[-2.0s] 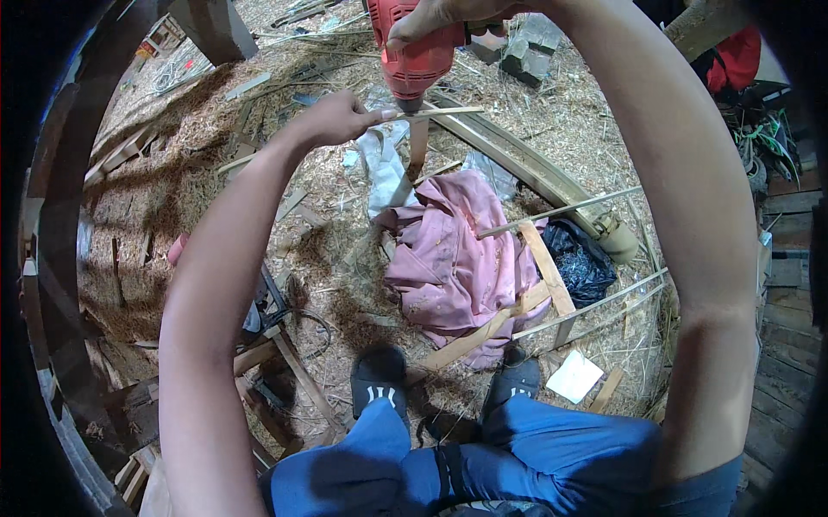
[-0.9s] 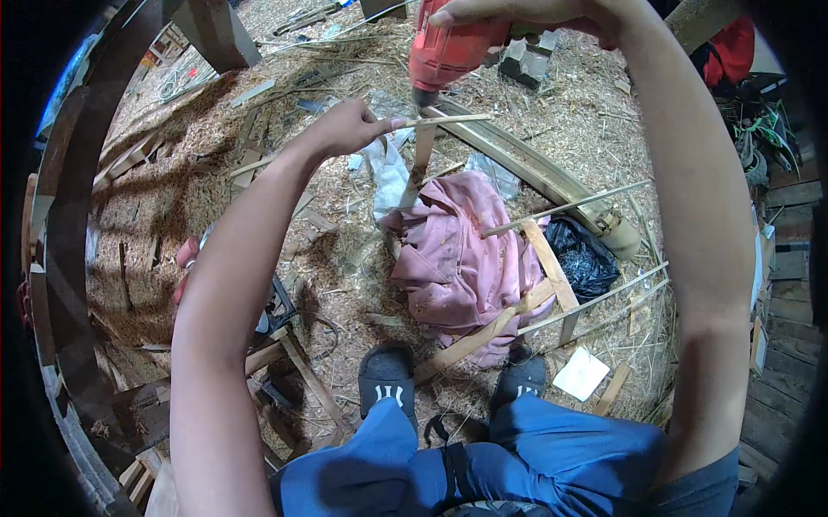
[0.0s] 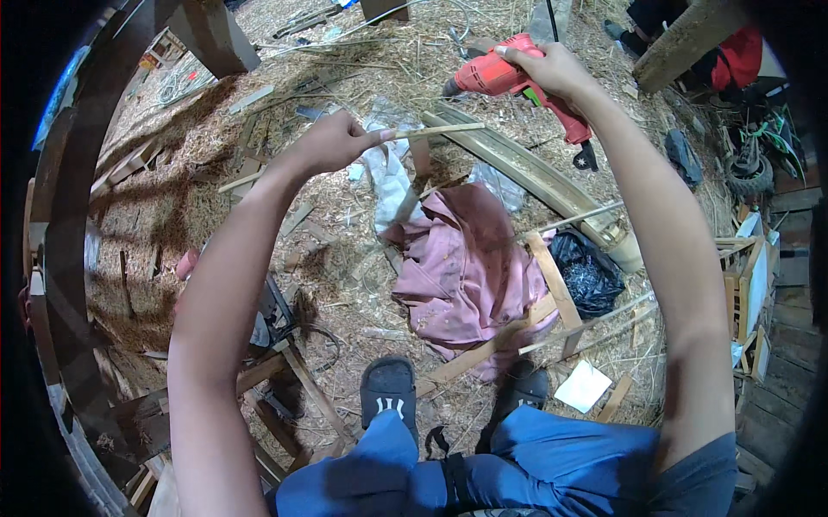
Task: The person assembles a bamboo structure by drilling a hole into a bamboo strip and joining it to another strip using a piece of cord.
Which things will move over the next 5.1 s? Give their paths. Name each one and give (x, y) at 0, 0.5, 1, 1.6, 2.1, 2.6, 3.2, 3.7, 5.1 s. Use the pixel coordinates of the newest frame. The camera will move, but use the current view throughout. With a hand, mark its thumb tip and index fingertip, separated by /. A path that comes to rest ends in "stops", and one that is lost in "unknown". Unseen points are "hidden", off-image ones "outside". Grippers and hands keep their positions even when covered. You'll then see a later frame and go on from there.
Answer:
red electric drill: (511, 74) (488, 68) (486, 93) (508, 102) stops
long thin bamboo strip: (370, 140) (367, 145) (371, 144) (373, 142) (370, 145) (374, 142) (371, 136) (374, 138) (405, 150)
short flat wooden slat: (420, 158) (419, 156) (421, 156) (421, 155) (424, 160) (424, 159) (424, 159) (424, 156) (482, 176)
left hand: (393, 134)/(346, 159) (389, 138)/(340, 160) (391, 140)/(341, 160) (388, 136)/(345, 162) (394, 139)/(351, 165) (401, 133)/(367, 159) (396, 131)/(359, 155) (396, 129)/(356, 158) (424, 146)/(353, 172)
right hand: (501, 50)/(524, 64) (486, 47)/(508, 72) (489, 73)/(505, 93) (467, 84)/(469, 84) (446, 135)/(441, 130) (445, 130)/(444, 127) (473, 109)/(463, 106) (443, 159)/(431, 142) (481, 179)/(463, 157)

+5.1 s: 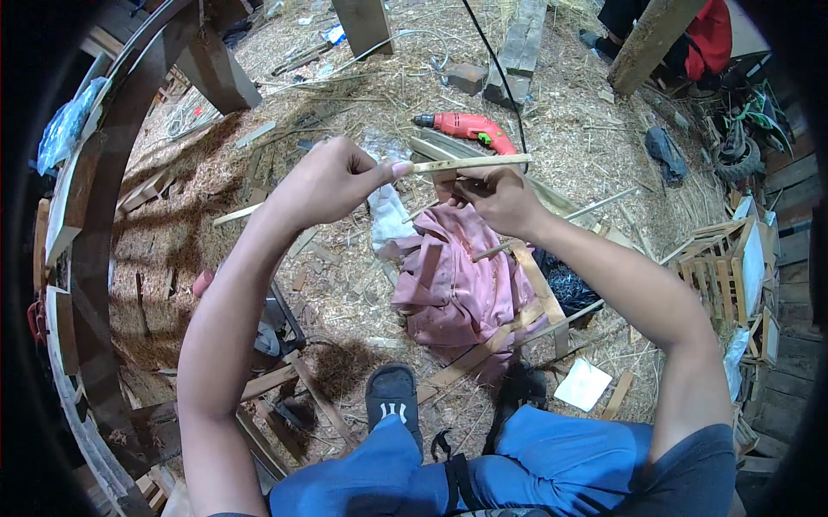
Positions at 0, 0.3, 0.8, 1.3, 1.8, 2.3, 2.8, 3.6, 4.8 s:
long thin bamboo strip: (386, 172) (393, 178) (402, 182) (400, 191) (401, 193) (401, 201) (395, 169) (432, 144) (432, 151)
short flat wooden slat: (446, 186) (466, 181) (481, 150) (494, 134) (490, 143) (488, 139) (471, 181) (503, 196) (508, 201)
left hand: (401, 167)/(345, 193) (413, 173)/(361, 195) (420, 178)/(371, 193) (414, 187)/(369, 204) (401, 188)/(372, 205) (402, 193)/(371, 212) (406, 165)/(360, 193) (449, 130)/(391, 180) (454, 141)/(391, 179)
right hand: (455, 192)/(438, 175) (468, 188)/(453, 172) (488, 171)/(473, 150) (492, 174)/(483, 142) (492, 178)/(481, 145) (490, 185)/(479, 146) (486, 186)/(461, 174) (492, 175)/(483, 172) (506, 183)/(494, 179)

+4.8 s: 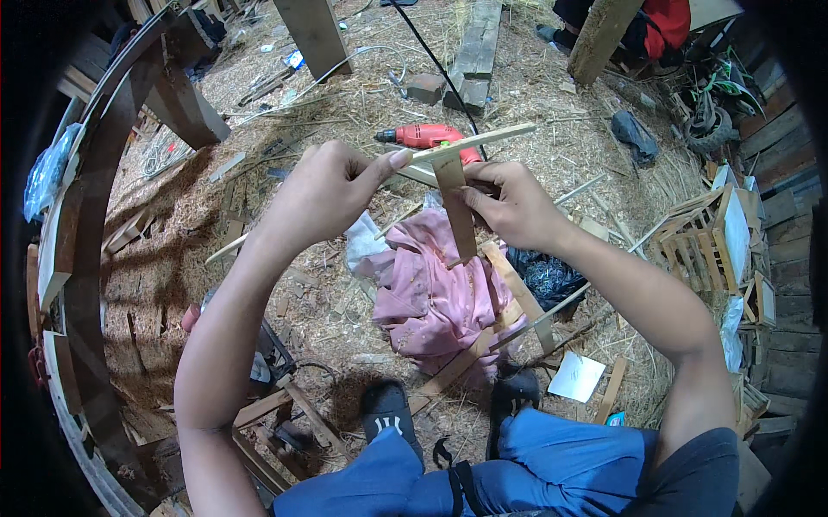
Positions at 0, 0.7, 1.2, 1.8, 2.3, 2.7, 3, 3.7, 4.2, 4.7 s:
long thin bamboo strip: (383, 168) (389, 175) (392, 178) (460, 128) (589, 103) (677, 254) (680, 337) (609, 330) (604, 322) (608, 323)
short flat wooden slat: (457, 207) (458, 190) (463, 193) (515, 166) (615, 161) (662, 288) (668, 364) (618, 355) (607, 343) (610, 340)
left hand: (402, 155)/(348, 200) (415, 168)/(363, 198) (420, 172)/(366, 201) (484, 131)/(433, 154) (599, 110)/(537, 115) (682, 264)/(643, 250) (687, 343)/(659, 331) (624, 341)/(594, 327) (615, 332)/(588, 322) (621, 333)/(592, 320)
right hand: (461, 188)/(450, 186) (488, 193)/(450, 174) (486, 196)/(457, 180) (526, 161)/(515, 158) (625, 157)/(614, 149) (671, 291)/(663, 287) (672, 362)/(665, 357) (622, 352)/(621, 340) (613, 343)/(611, 329) (617, 343)/(615, 333)

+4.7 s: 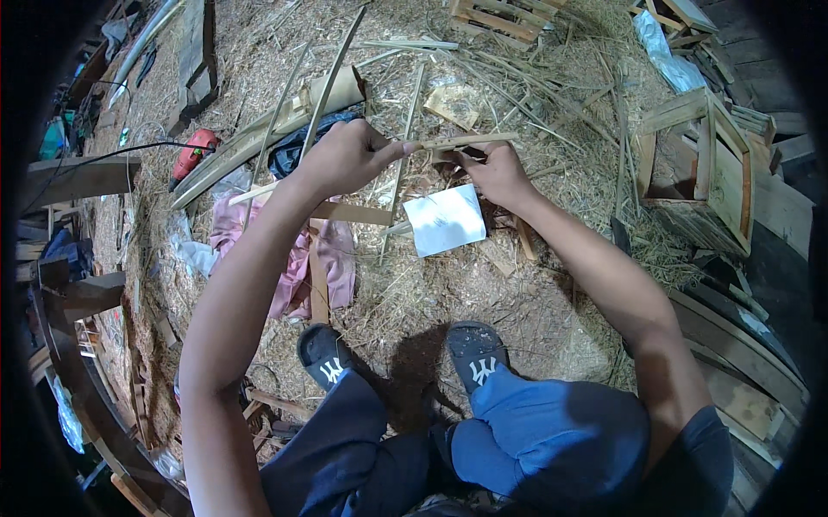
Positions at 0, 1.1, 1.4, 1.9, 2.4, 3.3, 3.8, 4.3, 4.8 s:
long thin bamboo strip: (386, 151) (393, 147) (391, 146) (389, 146) (390, 144) (391, 153) (368, 166) (372, 173) (376, 174)
short flat wooden slat: (442, 158) (448, 155) (446, 155) (444, 154) (443, 151) (445, 158) (439, 158) (458, 158) (461, 158)
left hand: (411, 147)/(368, 165) (414, 139)/(374, 164) (413, 137)/(378, 160) (412, 138)/(374, 161) (415, 139)/(372, 163) (371, 123)/(344, 155) (249, 131)/(258, 152) (312, 161)/(320, 149) (319, 150)/(315, 146)
right hand: (453, 153)/(443, 145) (458, 142)/(449, 135) (458, 144)/(447, 137) (456, 144)/(446, 135) (450, 149)/(444, 140) (446, 129)/(440, 135) (465, 126)/(454, 136) (474, 124)/(462, 136) (479, 125)/(466, 138)

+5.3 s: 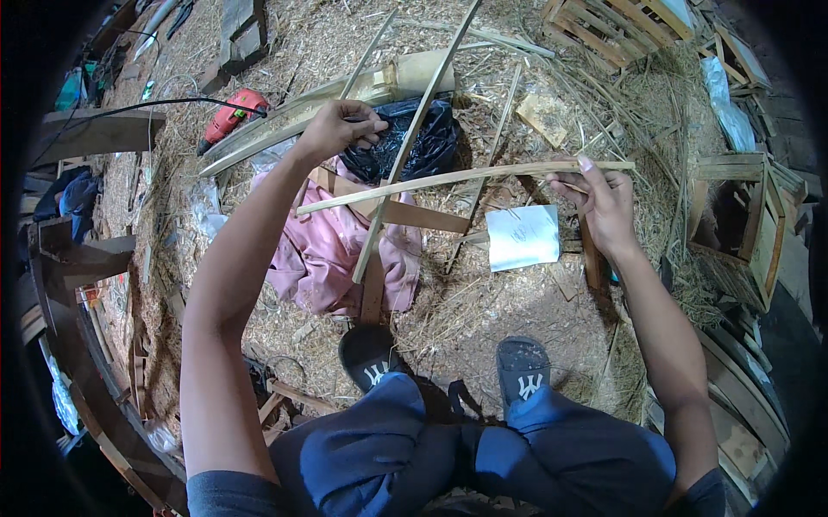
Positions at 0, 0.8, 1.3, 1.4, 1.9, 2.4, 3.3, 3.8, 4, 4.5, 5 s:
long thin bamboo strip: (464, 174) (470, 172) (485, 156) (486, 154) (488, 138) (496, 142) (492, 144) (491, 142) stops
short flat wooden slat: (559, 181) (546, 179) (548, 171) (550, 172) (547, 162) stops
small piece of thin cord: (380, 125) (360, 122) (311, 54) (338, 41) (499, 92) (539, 118) (556, 140) (556, 141) (560, 147) (548, 142) (547, 143)
left hand: (383, 120)/(379, 124) (358, 108)/(359, 113) (300, 54)/(308, 48) (316, 44)/(325, 34) (489, 98)/(486, 78) (529, 117)/(533, 107) (546, 137)/(545, 125) (545, 144)/(550, 130) (545, 149)/(555, 136) (529, 152)/(546, 136) (527, 151)/(546, 136)
right hand: (583, 154)/(562, 158) (570, 153)/(552, 157) (565, 148)/(549, 151) (566, 148)/(550, 150) (564, 137)/(546, 141) (563, 139)/(544, 145) (561, 139)/(546, 146) (561, 138)/(543, 147) stops

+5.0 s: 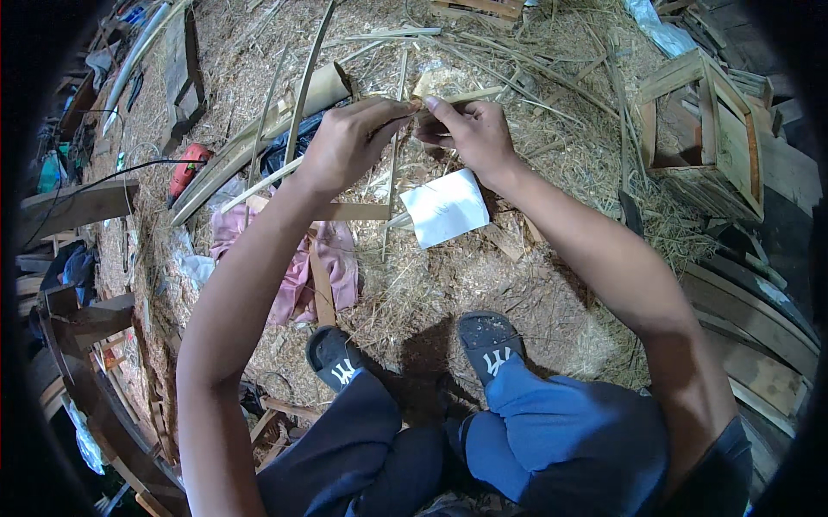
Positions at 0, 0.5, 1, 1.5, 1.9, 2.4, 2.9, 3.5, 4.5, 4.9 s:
long thin bamboo strip: (365, 127) (364, 129) (355, 138) (361, 133) (360, 132) (360, 133) (361, 132) (359, 137) (373, 132) (353, 145)
left hand: (397, 122)/(410, 102) (398, 124)/(411, 106) (396, 133)/(406, 113) (400, 125)/(406, 111) (396, 128)/(407, 112) (404, 124)/(411, 105) (403, 124)/(407, 111) (405, 125)/(413, 107) (404, 126)/(408, 89) (285, 87)/(286, 66)

